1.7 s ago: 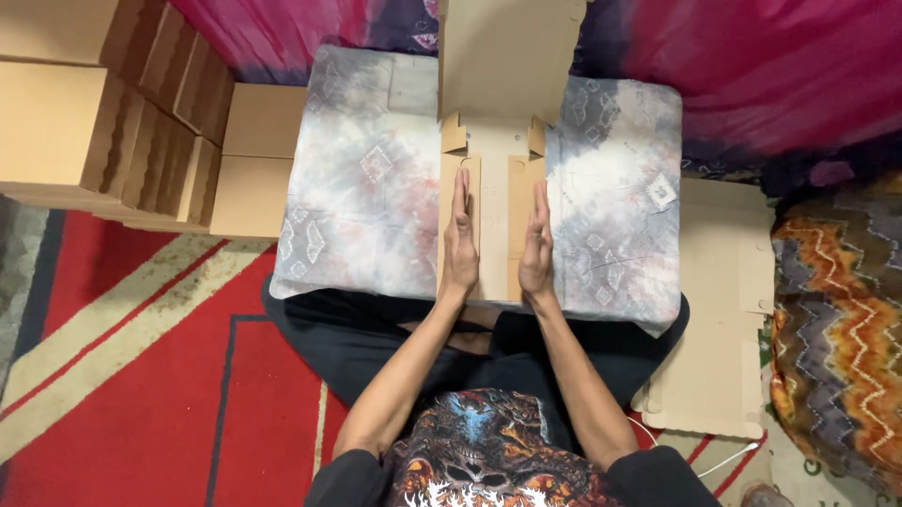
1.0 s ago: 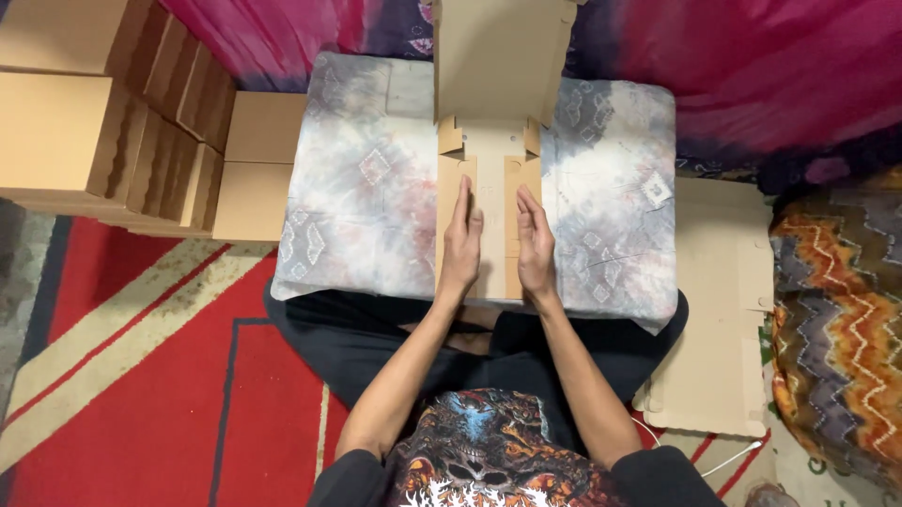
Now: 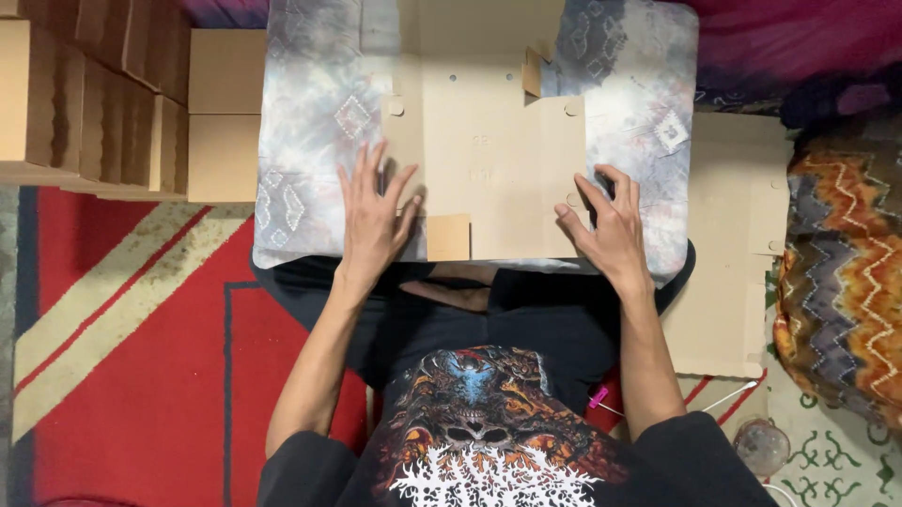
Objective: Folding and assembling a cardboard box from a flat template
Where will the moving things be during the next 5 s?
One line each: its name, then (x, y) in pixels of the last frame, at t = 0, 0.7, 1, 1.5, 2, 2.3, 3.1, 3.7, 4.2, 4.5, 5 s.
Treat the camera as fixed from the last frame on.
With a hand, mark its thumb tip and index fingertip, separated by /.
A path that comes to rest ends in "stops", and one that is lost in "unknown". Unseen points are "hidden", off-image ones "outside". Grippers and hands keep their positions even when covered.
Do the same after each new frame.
brown cardboard box template: (482, 113) (482, 111) (481, 107) (481, 104) (482, 106) (478, 107) (480, 116) (476, 129) stops
left hand: (419, 196)/(416, 167) (445, 262)/(435, 212) (437, 243)/(412, 194) (430, 208)/(436, 180) (417, 225)/(410, 228) (425, 217)/(416, 194) (494, 256)/(484, 212) (450, 254)/(437, 219) (480, 253)/(470, 213) (461, 255)/(443, 216) (484, 257)/(473, 213)
right hand: (558, 209)/(578, 180) (544, 264)/(577, 194) (543, 252)/(560, 204) (554, 227)/(583, 169) (562, 232)/(565, 223) (552, 200)/(561, 190) (496, 241)/(493, 205) (525, 241)/(537, 216) (503, 243)/(507, 216) (524, 240)/(539, 213) (496, 244)/(498, 210)

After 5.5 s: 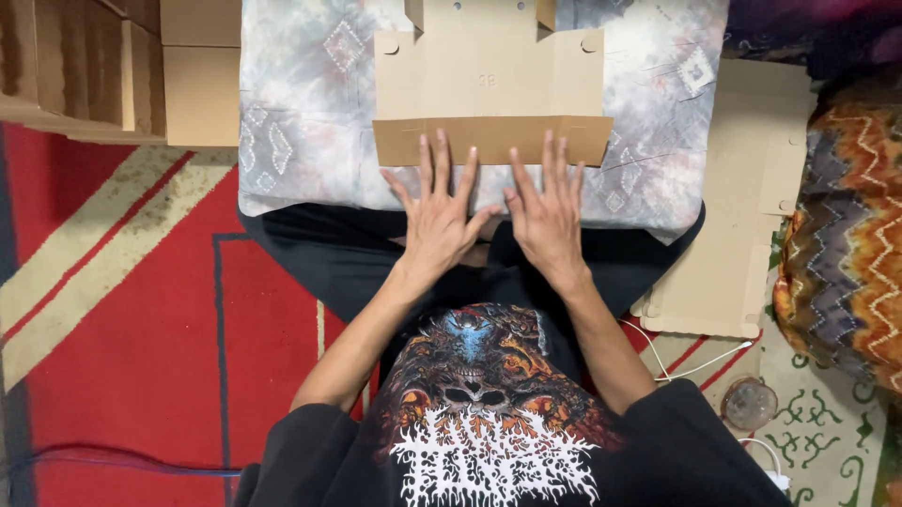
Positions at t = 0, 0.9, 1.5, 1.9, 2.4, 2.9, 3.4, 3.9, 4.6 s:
left hand: (502, 207)/(476, 151) (409, 153)/(388, 123) (387, 186)/(394, 179) (381, 195)/(395, 162) (381, 163)/(387, 158) (409, 140)/(401, 114) (427, 160)/(413, 135) (427, 143)/(412, 123) (425, 141)/(414, 124)
right hand: (505, 189)/(511, 150) (583, 138)/(602, 118) (582, 181)/(591, 160) (606, 194)/(581, 167) (602, 166)/(587, 149) (580, 151)/(578, 135) (570, 160)/(568, 141) (572, 145)/(563, 131) (572, 145)/(568, 129)

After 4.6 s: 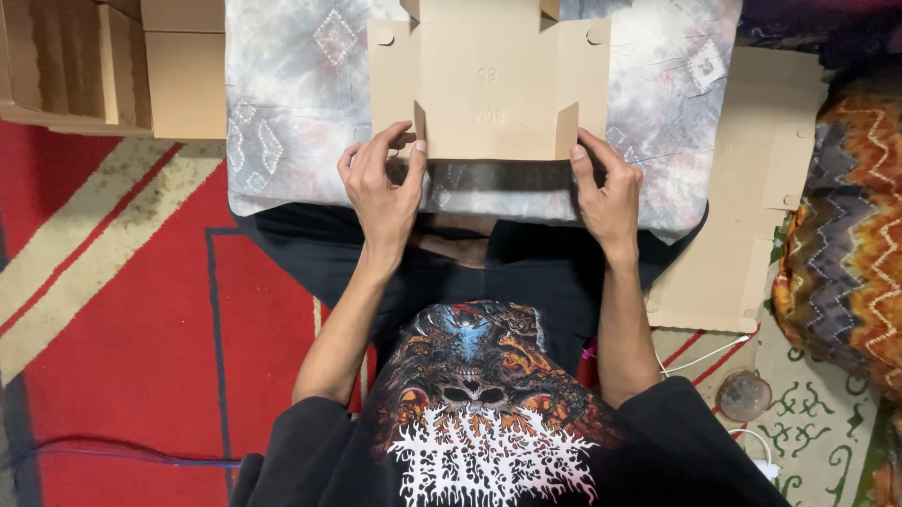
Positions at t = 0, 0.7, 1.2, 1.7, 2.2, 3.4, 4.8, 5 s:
brown cardboard box template: (488, 62) (487, 61) (489, 61) (487, 60) (491, 39) stops
left hand: (423, 142)/(412, 125) (421, 140)/(409, 119) (421, 141)/(410, 121) (426, 143)/(413, 120) (423, 144)/(417, 123) (420, 139)/(429, 132) (430, 136)/(411, 105) (552, 184)/(555, 161)
right hand: (578, 147)/(573, 130) (580, 146)/(575, 128) (577, 148)/(572, 131) (580, 145)/(575, 125) (582, 141)/(581, 118) (581, 142)/(575, 122) (580, 145)/(578, 123) (576, 145)/(587, 113)

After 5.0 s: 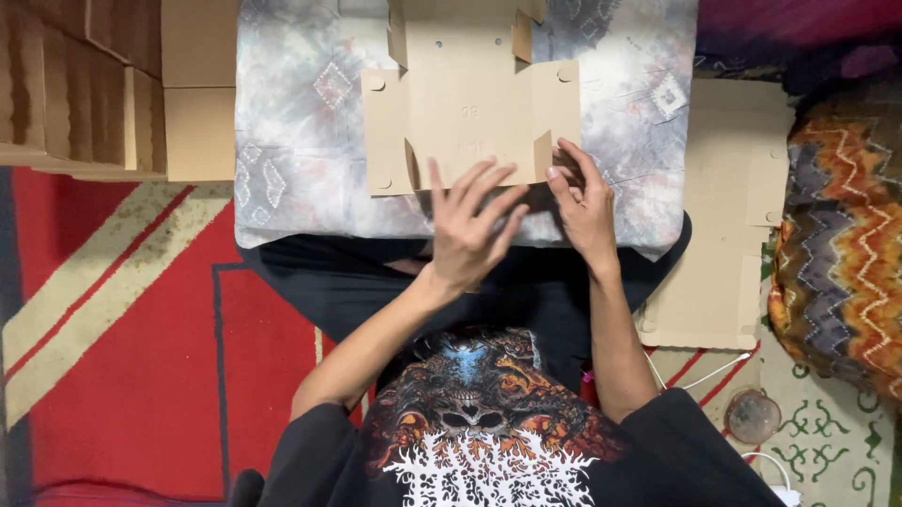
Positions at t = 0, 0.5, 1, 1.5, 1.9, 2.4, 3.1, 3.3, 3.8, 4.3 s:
brown cardboard box template: (469, 82) (472, 75) (478, 110) (470, 116) (475, 129) (477, 138) stops
left hand: (527, 206)/(528, 185) (534, 181)/(546, 160) (506, 233)/(519, 209) (498, 257)/(501, 206) (488, 262)/(489, 205) (487, 257)/(486, 196) (488, 255)/(491, 197) (490, 257)/(492, 199) (488, 267)/(488, 197) (486, 271)/(484, 198)
right hand: (550, 171)/(558, 143) (565, 164)/(582, 137) (531, 251)/(542, 212) (529, 232)/(518, 223) (530, 228)/(521, 225) (505, 226)/(501, 232) (503, 217)/(495, 220) (502, 218)/(495, 218) (496, 218)/(489, 217) (504, 220)/(490, 215)

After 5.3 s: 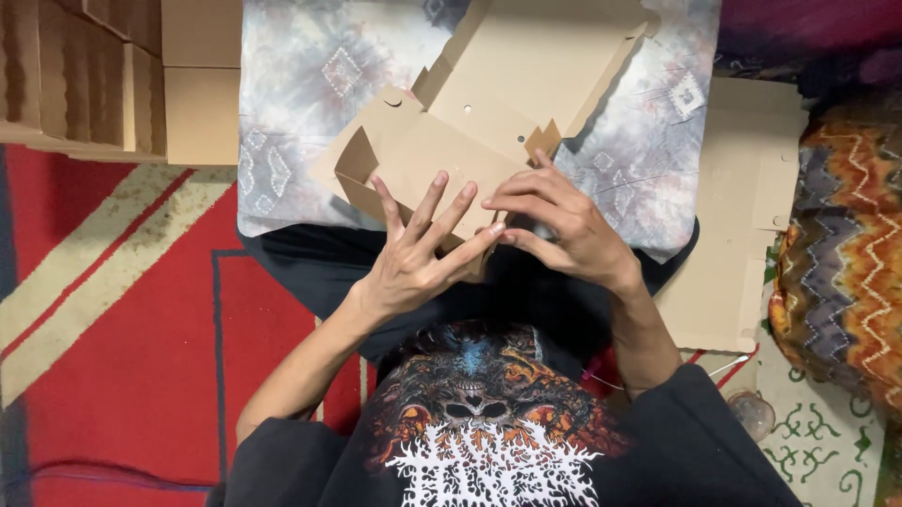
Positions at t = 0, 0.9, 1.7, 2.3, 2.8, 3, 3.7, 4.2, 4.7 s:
brown cardboard box template: (483, 135) (480, 121) (551, 104) (546, 107) (540, 91) (539, 91) (544, 92) (542, 93) (541, 100)
left hand: (480, 269)/(504, 228) (479, 259)/(479, 242) (432, 185)/(427, 177) (424, 202)/(426, 189) (426, 199)/(430, 193) (428, 203)/(430, 197) (432, 182)/(428, 187) (432, 182)/(429, 184) (444, 198)/(436, 201)
right hand: (500, 227)/(486, 199) (585, 113)/(609, 93) (610, 186)/(649, 175) (448, 176)/(451, 178) (441, 189)/(448, 193) (443, 191)/(449, 197) (441, 186)/(460, 189) (453, 186)/(450, 182) (457, 205)/(454, 198)

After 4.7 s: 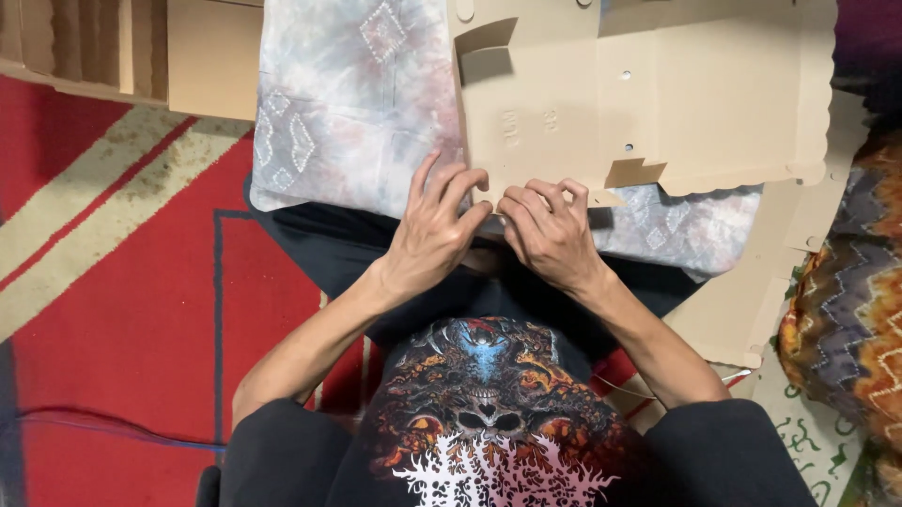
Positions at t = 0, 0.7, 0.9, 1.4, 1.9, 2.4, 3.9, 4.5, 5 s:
brown cardboard box template: (624, 108) (616, 119) (616, 119) (618, 121) (624, 122) (627, 123) (630, 122) (634, 122) (595, 116)
left hand: (494, 207)/(484, 209) (490, 229)/(480, 230) (492, 227)/(484, 228) (492, 228)/(480, 232) (492, 234)/(481, 236) (492, 232)/(479, 234) (494, 232)/(484, 236) (500, 213)/(493, 147) (426, 173)/(418, 125)
right hand: (504, 213)/(501, 203) (508, 236)/(508, 230) (509, 229)/(508, 225) (507, 227)/(505, 225) (503, 232)/(502, 231) (508, 229)/(505, 228) (505, 230)/(501, 229) (550, 229)/(557, 187) (589, 219)/(571, 221)

